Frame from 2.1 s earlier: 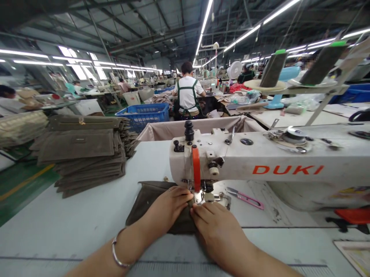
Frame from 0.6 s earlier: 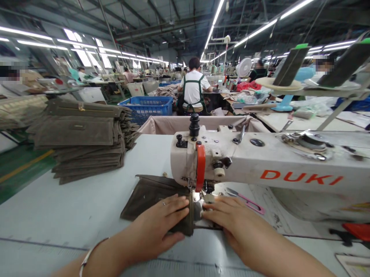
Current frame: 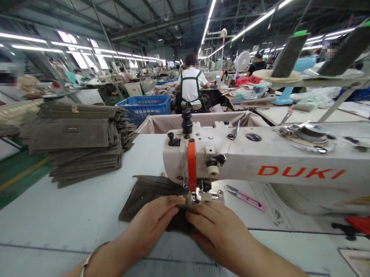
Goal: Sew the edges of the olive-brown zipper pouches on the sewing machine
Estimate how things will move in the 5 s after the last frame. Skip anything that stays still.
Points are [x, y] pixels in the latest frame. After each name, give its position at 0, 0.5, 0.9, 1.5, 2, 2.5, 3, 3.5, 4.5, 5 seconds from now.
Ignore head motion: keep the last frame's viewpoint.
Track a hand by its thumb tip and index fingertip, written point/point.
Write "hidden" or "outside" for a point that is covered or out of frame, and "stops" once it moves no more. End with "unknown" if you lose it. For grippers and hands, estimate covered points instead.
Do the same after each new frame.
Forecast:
olive-brown zipper pouch: [156, 202] [157, 200] [160, 192] [160, 190] stops
pink thread snips: [246, 199] [246, 199] [246, 199] [246, 199] [242, 198] [242, 189] [201, 200] stops
left hand: [175, 211]/[187, 203] [183, 216]/[195, 213] [183, 214]/[192, 211] [185, 209]/[190, 213] [181, 215]/[191, 204] [181, 198]/[190, 197] [181, 200]/[189, 201] [182, 199]/[190, 201] [184, 200]/[191, 201] [180, 201]/[191, 200]
right hand: [196, 231]/[188, 226] [191, 236]/[189, 237] [195, 227]/[190, 227] [201, 221]/[197, 227] [228, 197]/[224, 192] [240, 187]/[239, 189] [204, 208]/[196, 210] [205, 205]/[191, 199] [205, 207]/[189, 203] [206, 204]/[191, 203]

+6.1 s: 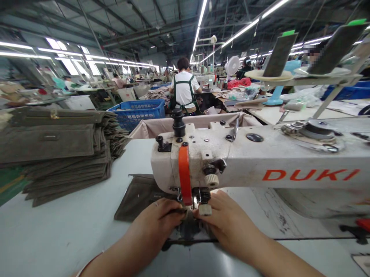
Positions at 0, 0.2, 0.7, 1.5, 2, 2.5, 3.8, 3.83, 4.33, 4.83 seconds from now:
olive-brown zipper pouch: [150, 200] [151, 200] [152, 202] [153, 194] [155, 182] [155, 183] [163, 263] [161, 266] [156, 275] [160, 275]
pink thread snips: [198, 212] [230, 198] [237, 200] stops
left hand: [178, 219]/[188, 218] [181, 229]/[184, 232] [183, 226]/[191, 228] [182, 220]/[189, 223] [181, 201]/[186, 204] [180, 200]/[188, 203] [145, 232]/[146, 220] [145, 235]/[149, 222] outside/[132, 270] outside
right hand: [203, 215]/[191, 218] [223, 200]/[213, 198] [203, 236]/[190, 233] [205, 233]/[188, 223] [201, 227]/[186, 216] [201, 226]/[187, 217] [194, 241]/[189, 237] [192, 243]/[191, 237] outside outside

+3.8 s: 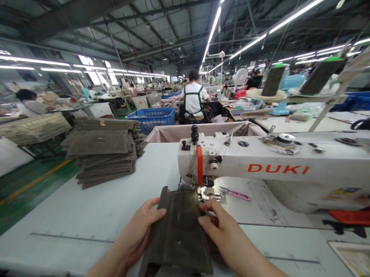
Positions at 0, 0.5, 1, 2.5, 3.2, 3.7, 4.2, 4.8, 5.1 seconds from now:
olive-brown zipper pouch: [178, 231] [176, 233] [178, 235] [179, 238] [177, 232] [178, 213] [179, 198] [177, 182] [176, 178]
left hand: [167, 209]/[168, 204] [151, 243]/[158, 231] outside/[170, 262] outside outside unknown
right hand: [200, 218]/[199, 215] [190, 268]/[196, 269] outside outside unknown

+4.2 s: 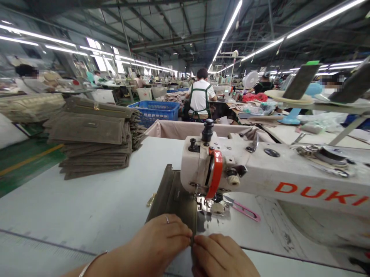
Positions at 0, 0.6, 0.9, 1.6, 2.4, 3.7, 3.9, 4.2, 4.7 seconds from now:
olive-brown zipper pouch: [175, 206] [175, 185] [174, 180] [174, 181] [162, 229] [167, 193] [166, 198] [165, 197] [165, 190]
left hand: [185, 247]/[196, 249] [189, 212]/[197, 214] [191, 200]/[194, 205] [188, 199]/[195, 199] [194, 271]/[201, 248] [187, 218]/[193, 214] [195, 219]/[199, 218] [196, 215]/[197, 220] [196, 205]/[196, 209]

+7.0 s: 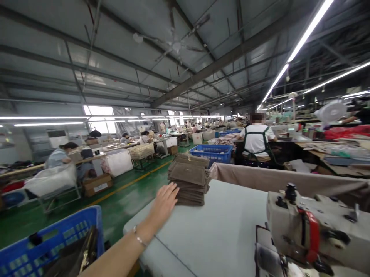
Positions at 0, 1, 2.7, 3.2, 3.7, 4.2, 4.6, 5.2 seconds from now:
olive-brown zipper pouch: [188, 171] [236, 274] outside [247, 256] [245, 264] [245, 260] [245, 258] [245, 263]
left hand: [173, 199]/[179, 188] outside outside unknown

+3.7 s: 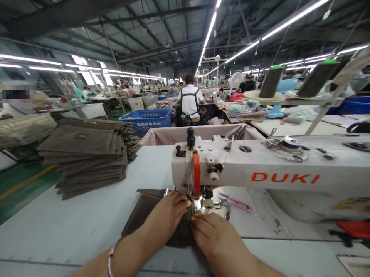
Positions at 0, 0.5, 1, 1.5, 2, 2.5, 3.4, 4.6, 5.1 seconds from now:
olive-brown zipper pouch: [160, 217] [160, 215] [160, 213] [161, 216] [161, 216] [161, 214] [165, 201] [166, 184] [164, 189]
left hand: [185, 207]/[194, 205] [185, 206]/[194, 204] [184, 207]/[193, 204] [192, 212]/[190, 205] [188, 251]/[194, 227] [181, 228]/[198, 220] [186, 225]/[196, 223] [188, 201]/[190, 204] [184, 202]/[194, 202]
right hand: [194, 234]/[188, 228] [191, 236]/[186, 228] [191, 236]/[186, 228] [220, 221]/[209, 224] [210, 208]/[208, 203] [200, 247]/[199, 244] [199, 233]/[194, 233] [203, 222]/[194, 215] [203, 222]/[194, 215]

